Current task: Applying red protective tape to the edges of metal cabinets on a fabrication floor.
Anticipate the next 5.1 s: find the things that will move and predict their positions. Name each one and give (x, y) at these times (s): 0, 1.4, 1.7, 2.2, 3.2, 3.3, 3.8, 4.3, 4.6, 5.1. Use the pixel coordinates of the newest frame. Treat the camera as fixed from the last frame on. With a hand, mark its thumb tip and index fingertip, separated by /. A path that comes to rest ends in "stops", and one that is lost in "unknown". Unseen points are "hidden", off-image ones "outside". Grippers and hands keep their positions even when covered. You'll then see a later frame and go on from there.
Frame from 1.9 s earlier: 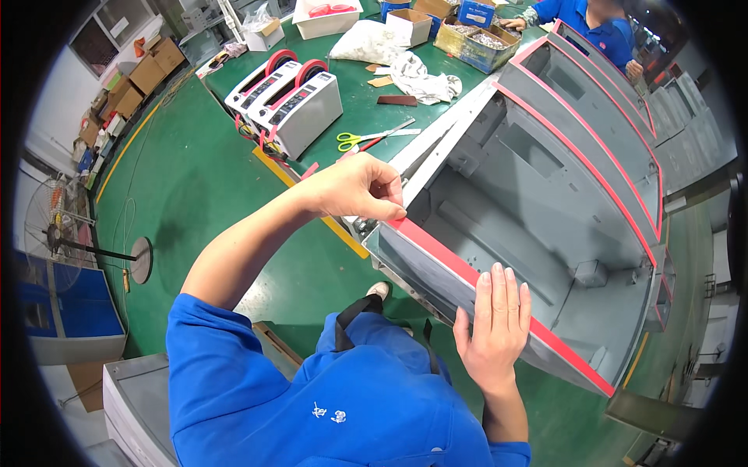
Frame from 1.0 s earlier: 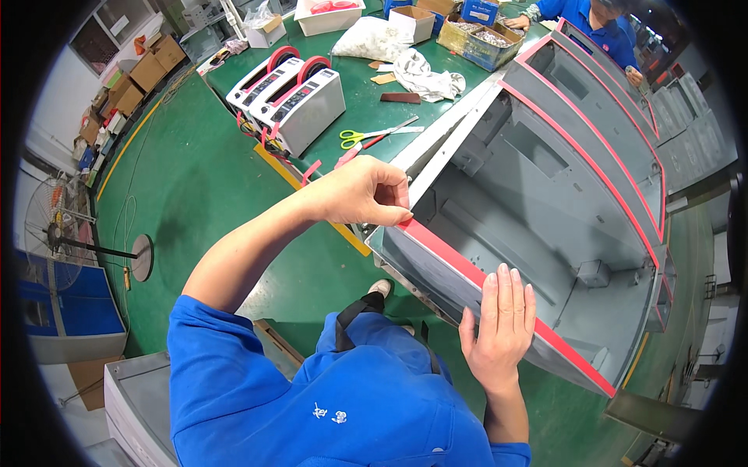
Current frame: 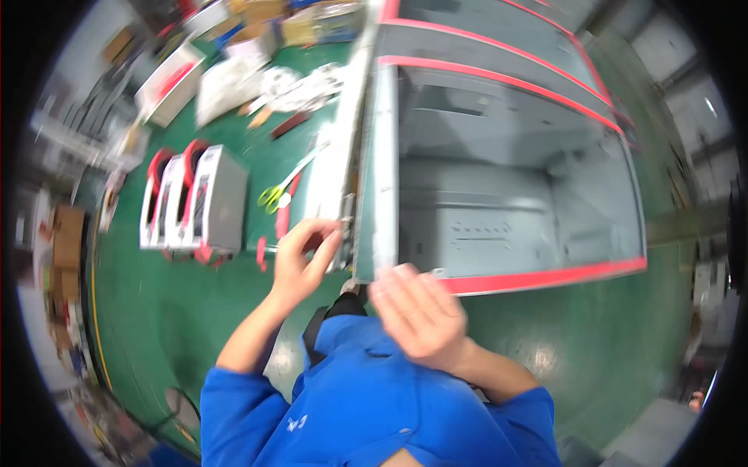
short red tape strip: hidden hidden hidden hidden hidden hidden hidden (203, 262) (208, 263) (252, 326)
left hand: (332, 240)/(332, 231) (451, 385)/(477, 366) (366, 383)/(386, 378) (275, 307)/(281, 295) (427, 372)/(449, 365) (420, 368)/(436, 366) (433, 372)/(452, 376) (223, 278)/(215, 272) (216, 274)/(213, 274) (264, 331)/(266, 321)
right hand: (392, 306)/(383, 284) (517, 344)/(540, 327) (404, 372)/(425, 359) (328, 355)/(341, 359) (614, 280)/(632, 254) (625, 268)/(641, 245) (494, 308)/(498, 300) (355, 352)/(363, 347) (321, 335)/(327, 326) (271, 333)/(270, 324)

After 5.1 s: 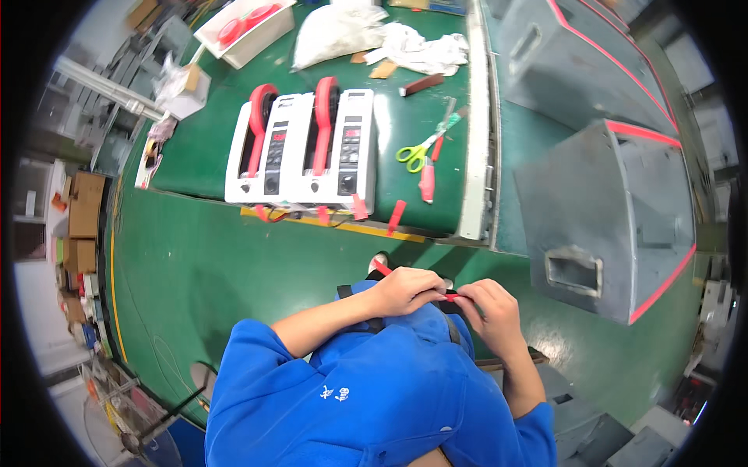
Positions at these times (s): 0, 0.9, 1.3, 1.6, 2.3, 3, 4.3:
short red tape strip: (444, 297) (641, 221) (636, 223) (630, 228) (621, 230) stops
left hand: (438, 301)/(441, 290) (592, 119)/(589, 116) (587, 97)/(584, 99) (588, 100)/(584, 101) (583, 99)/(581, 99) stops
right hand: (458, 302)/(461, 291) (644, 314)/(646, 314) (642, 309)/(640, 309) (630, 313)/(627, 316) (622, 313)/(618, 317) stops

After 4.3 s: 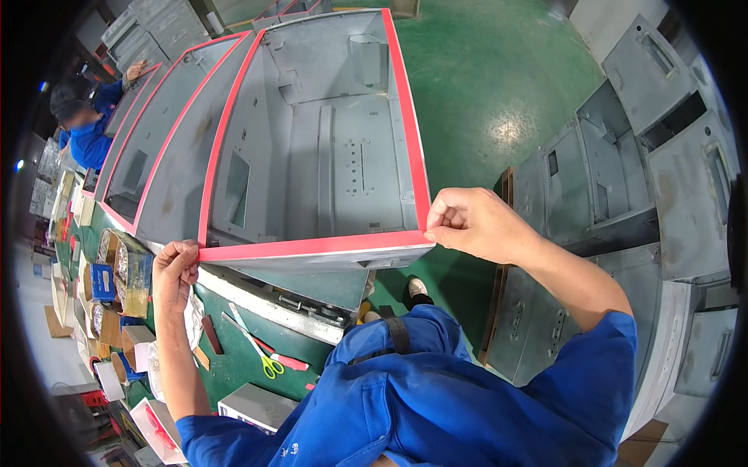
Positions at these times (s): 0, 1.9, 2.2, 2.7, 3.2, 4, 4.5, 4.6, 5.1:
short red tape strip: (313, 246) (288, 241) (287, 242) (291, 243) (287, 245) (302, 251) (310, 250) stops
left hand: (192, 250)/(190, 254) (209, 242)/(207, 245) (208, 244)/(205, 246) (212, 245)/(208, 246) (202, 242)/(205, 233) (197, 246)/(203, 244) (196, 275)/(191, 269) (206, 286)/(198, 278) (286, 297)/(265, 282)
right hand: (433, 234)/(435, 228) (452, 220)/(455, 207) (451, 221)/(454, 208) (451, 223)/(453, 208) (452, 236)/(443, 224) (431, 243)/(424, 247) (386, 193)/(350, 195) (306, 199)/(288, 210) (232, 239)/(241, 268)

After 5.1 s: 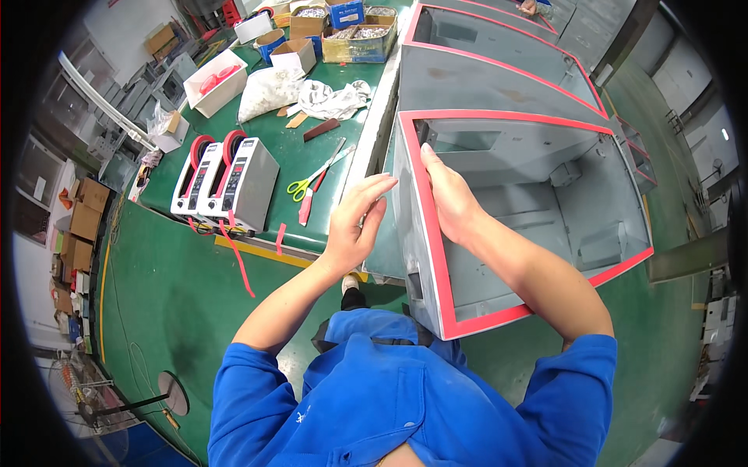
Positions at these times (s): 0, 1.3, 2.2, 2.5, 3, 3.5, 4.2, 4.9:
gray metal cabinet: (520, 216) (522, 217) (520, 203) (518, 201) (505, 181) (483, 181) (506, 194) (506, 194)
short red tape strip: (238, 259) (238, 259) (238, 259) (238, 259) (238, 259) (220, 231) (289, 279) (551, 363)
left hand: (381, 203)/(393, 182) (406, 213)/(428, 189) (429, 341)/(450, 317) (443, 347)/(444, 321) (416, 283)/(401, 232) (233, 239)/(225, 236) (291, 289)/(290, 289) (516, 365)/(523, 352)
right hand: (428, 146)/(400, 157) (467, 148)/(443, 157) (467, 225)/(457, 190) (382, 241)/(387, 183) (362, 101)/(386, 72) (360, 248)/(368, 174) (354, 258)/(375, 205) (546, 364)/(549, 359)

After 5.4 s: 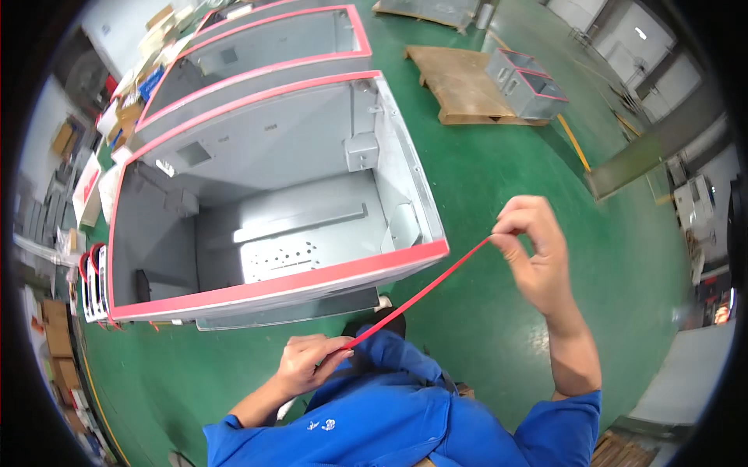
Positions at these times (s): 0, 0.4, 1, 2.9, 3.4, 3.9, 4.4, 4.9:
short red tape strip: (418, 297) (410, 193) (473, 118) (397, 142) (395, 143) stops
left hand: (349, 353)/(350, 342) (358, 323)/(354, 308) (431, 278)/(419, 280) (426, 287)/(426, 298) (428, 289)/(428, 299) stops
right hand: (497, 237)/(505, 232) (499, 119)/(497, 110) (415, 61)/(413, 59) (366, 82)/(366, 83) (367, 83)/(365, 84) (367, 82)/(366, 83) (369, 82)/(361, 84) (371, 88)/(355, 94)

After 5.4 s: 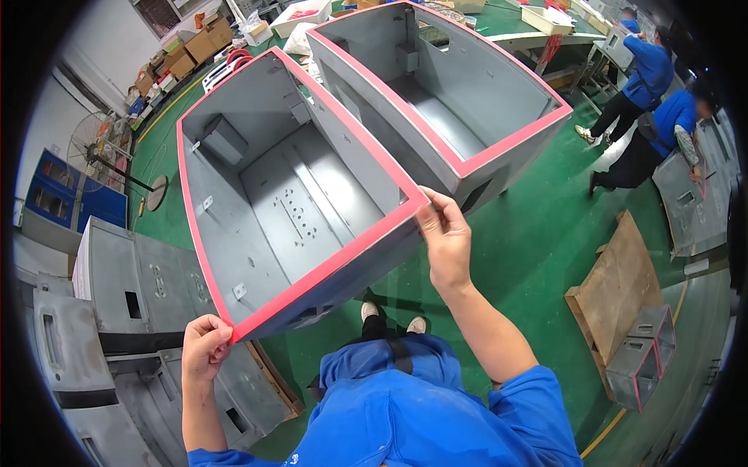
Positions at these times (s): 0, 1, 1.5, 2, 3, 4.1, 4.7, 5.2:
short red tape strip: (327, 269) (313, 282) (305, 284) (306, 285) (331, 272) (333, 282) (333, 282) (326, 277)
right hand: (421, 210)/(424, 192) (455, 188)/(446, 180) (449, 180)/(443, 174) (450, 180)/(445, 177) (450, 181)/(445, 176) (459, 231)/(444, 194) (437, 213)/(423, 200) (425, 210)/(423, 205)

